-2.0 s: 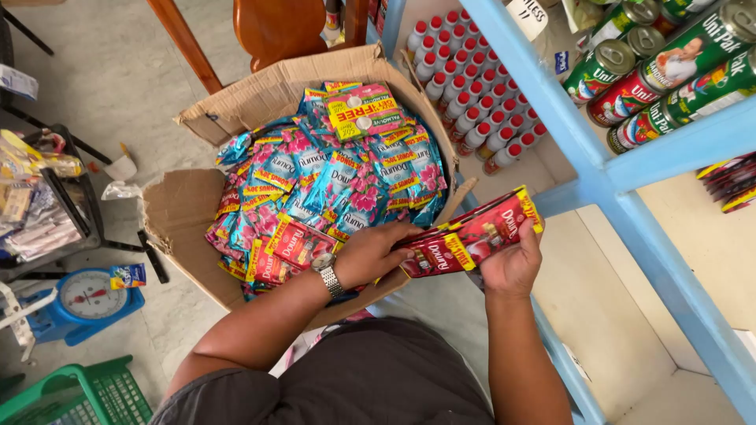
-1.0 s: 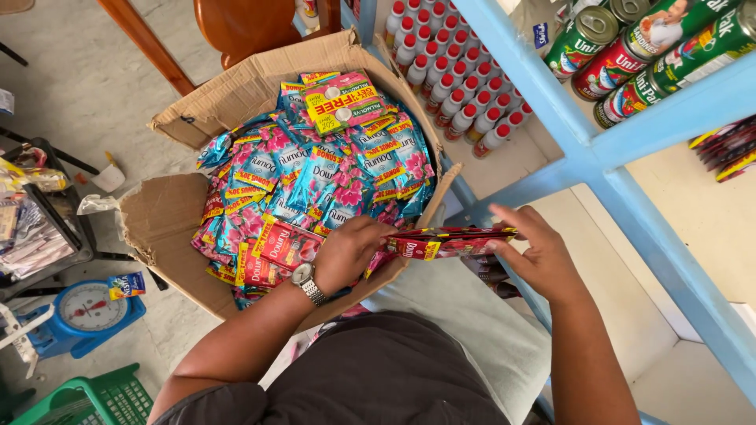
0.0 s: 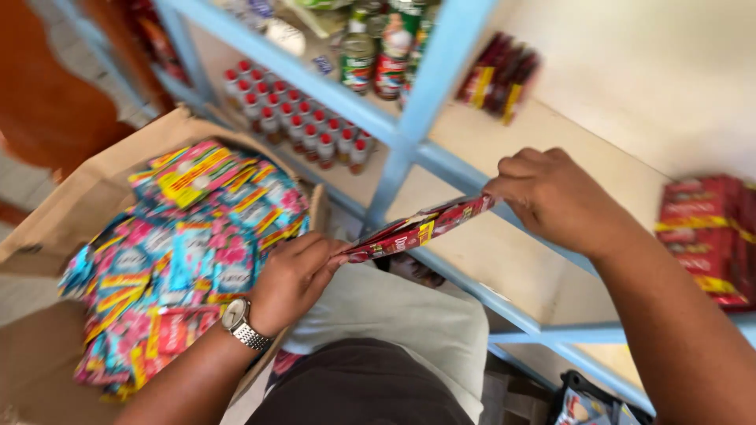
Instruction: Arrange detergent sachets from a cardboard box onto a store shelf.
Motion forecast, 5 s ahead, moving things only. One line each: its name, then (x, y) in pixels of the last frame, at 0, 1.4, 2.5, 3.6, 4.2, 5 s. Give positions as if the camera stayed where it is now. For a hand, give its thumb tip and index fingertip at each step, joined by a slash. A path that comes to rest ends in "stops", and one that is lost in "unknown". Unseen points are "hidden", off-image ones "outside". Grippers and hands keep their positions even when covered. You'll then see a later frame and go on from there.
bunch of red Downy sachets: (419, 230) (682, 208) (684, 212) hidden hidden hidden
bundle of red Downy sachet strips: (177, 334) (177, 334) (177, 334) (177, 334) (253, 306) (219, 313)
large stack of red Downy sachets: (706, 240) (696, 247) (723, 230) hidden hidden hidden
left hand: (344, 259)/(348, 247) (671, 266)/(676, 252) (648, 297)/(656, 269) (254, 248)/(257, 235) (197, 300)/(200, 279) (129, 351)/(122, 337)
right hand: (505, 203)/(490, 198) (727, 164)/(708, 163) (635, 203)/(631, 201) unknown

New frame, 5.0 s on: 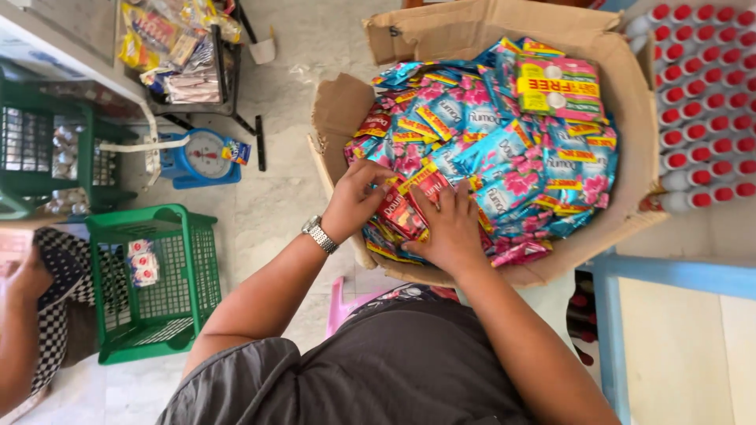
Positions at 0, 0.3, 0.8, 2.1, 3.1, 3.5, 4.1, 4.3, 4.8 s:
bundle of red Downy sachet strips: (413, 203) (411, 203) (461, 191) (481, 193) (495, 204) (509, 202) (531, 209) stops
red Downy twin sachet: hidden hidden hidden hidden hidden (494, 223) (541, 235) (561, 248) (504, 234)
left hand: (384, 188)/(391, 175) (390, 186)/(394, 174) (401, 188)/(407, 175) (448, 208)/(457, 199) (454, 220)/(469, 207) (454, 232)/(463, 214) (469, 221)/(469, 212) (476, 221)/(478, 213) (462, 226)/(462, 218)
right hand: (408, 245)/(412, 189) (412, 232)/(415, 187) (482, 196)/(504, 162) (536, 206)/(564, 199) (508, 248)/(504, 233) (542, 222)/(543, 215) (632, 258)/(634, 248) (692, 299)/(698, 278) outside

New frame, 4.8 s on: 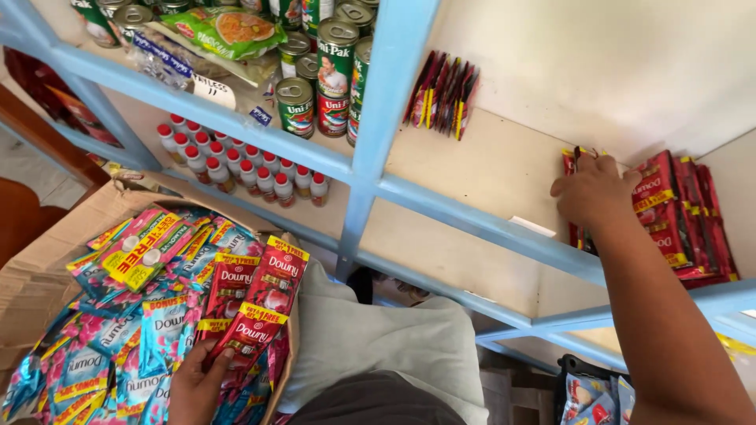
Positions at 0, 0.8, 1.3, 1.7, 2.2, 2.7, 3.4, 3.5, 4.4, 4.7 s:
red Downy twin sachet: (263, 311) (256, 308) (257, 318) (263, 318) (257, 321) (272, 337) (283, 333) (290, 326) (393, 233) (478, 158)
large stack of red Downy sachets: (656, 218) (670, 216) (661, 212) (644, 209) (626, 205) stops
left hand: (228, 352)/(226, 345) (226, 351)/(225, 341) (219, 361)/(218, 353) (223, 361)/(221, 356) (210, 366)/(207, 355) (249, 340)/(250, 329) (253, 357)/(254, 322) (275, 366)/(280, 328) (354, 254)/(357, 251) (441, 178)/(441, 175)
right hand: (568, 197)/(558, 193) (617, 207)/(619, 200) (612, 209)/(610, 196) unknown

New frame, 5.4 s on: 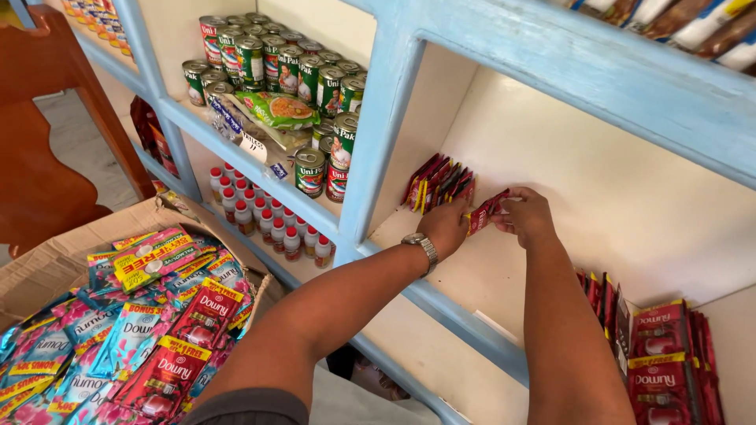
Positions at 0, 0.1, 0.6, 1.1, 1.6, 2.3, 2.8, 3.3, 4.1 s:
red Downy twin sachet: (488, 211) (482, 212) (474, 199) (476, 195) (479, 200) (476, 195) (475, 202) (481, 206) (484, 205)
right hand: (501, 201)/(502, 195) (499, 201)/(498, 192) (466, 224)/(471, 195) (470, 216)/(476, 195) (470, 223)/(487, 199) (467, 229)/(482, 191) (479, 235)/(499, 205) (574, 322)/(569, 316) (614, 359)/(634, 322)

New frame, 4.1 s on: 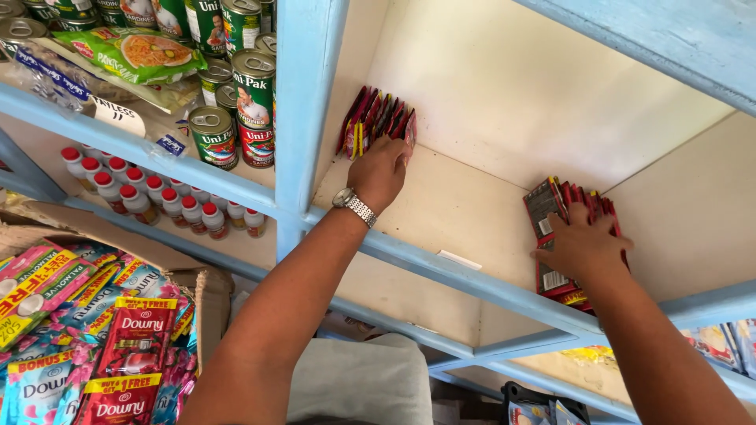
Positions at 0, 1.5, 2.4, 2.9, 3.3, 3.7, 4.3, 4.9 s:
large stack of red Downy sachets: (579, 242) (584, 245) (592, 246) (597, 241) (593, 242) (590, 237) (584, 239) (590, 251)
left hand: (403, 159)/(406, 154) (409, 177)/(413, 175) (406, 176)/(411, 174) (409, 177)/(413, 175) (408, 178)/(412, 176) (410, 177)/(414, 174) (409, 178)/(413, 174) (402, 165)/(410, 159)
right hand: (543, 255)/(555, 218) (566, 257)/(565, 233) (539, 205)/(543, 187) (550, 235)/(549, 215) (526, 235)/(537, 214) (549, 225)/(554, 200) (537, 220)/(543, 203) (620, 269)/(605, 254)

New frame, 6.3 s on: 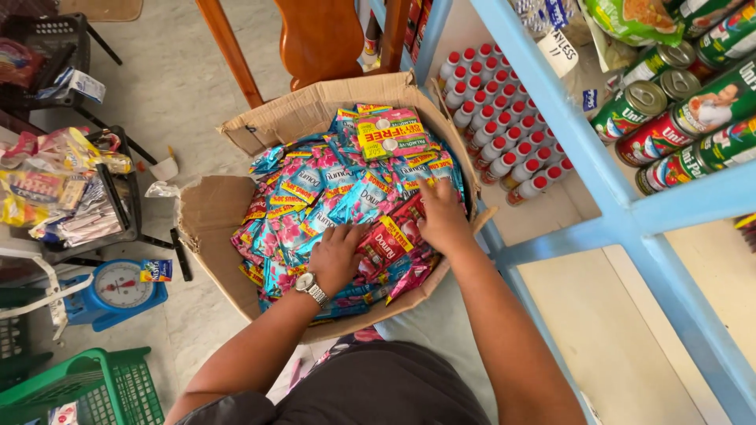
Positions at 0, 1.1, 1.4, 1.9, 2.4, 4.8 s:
bundle of red Downy sachet strips: (396, 234) (465, 261) (684, 344) outside outside hidden
left hand: (359, 257)/(365, 224) (384, 257)/(382, 249) (517, 284)/(520, 277) outside outside (324, 253)/(329, 246)
right hand: (417, 223)/(421, 178) (514, 260)/(518, 250) outside outside outside (475, 269)/(467, 229)

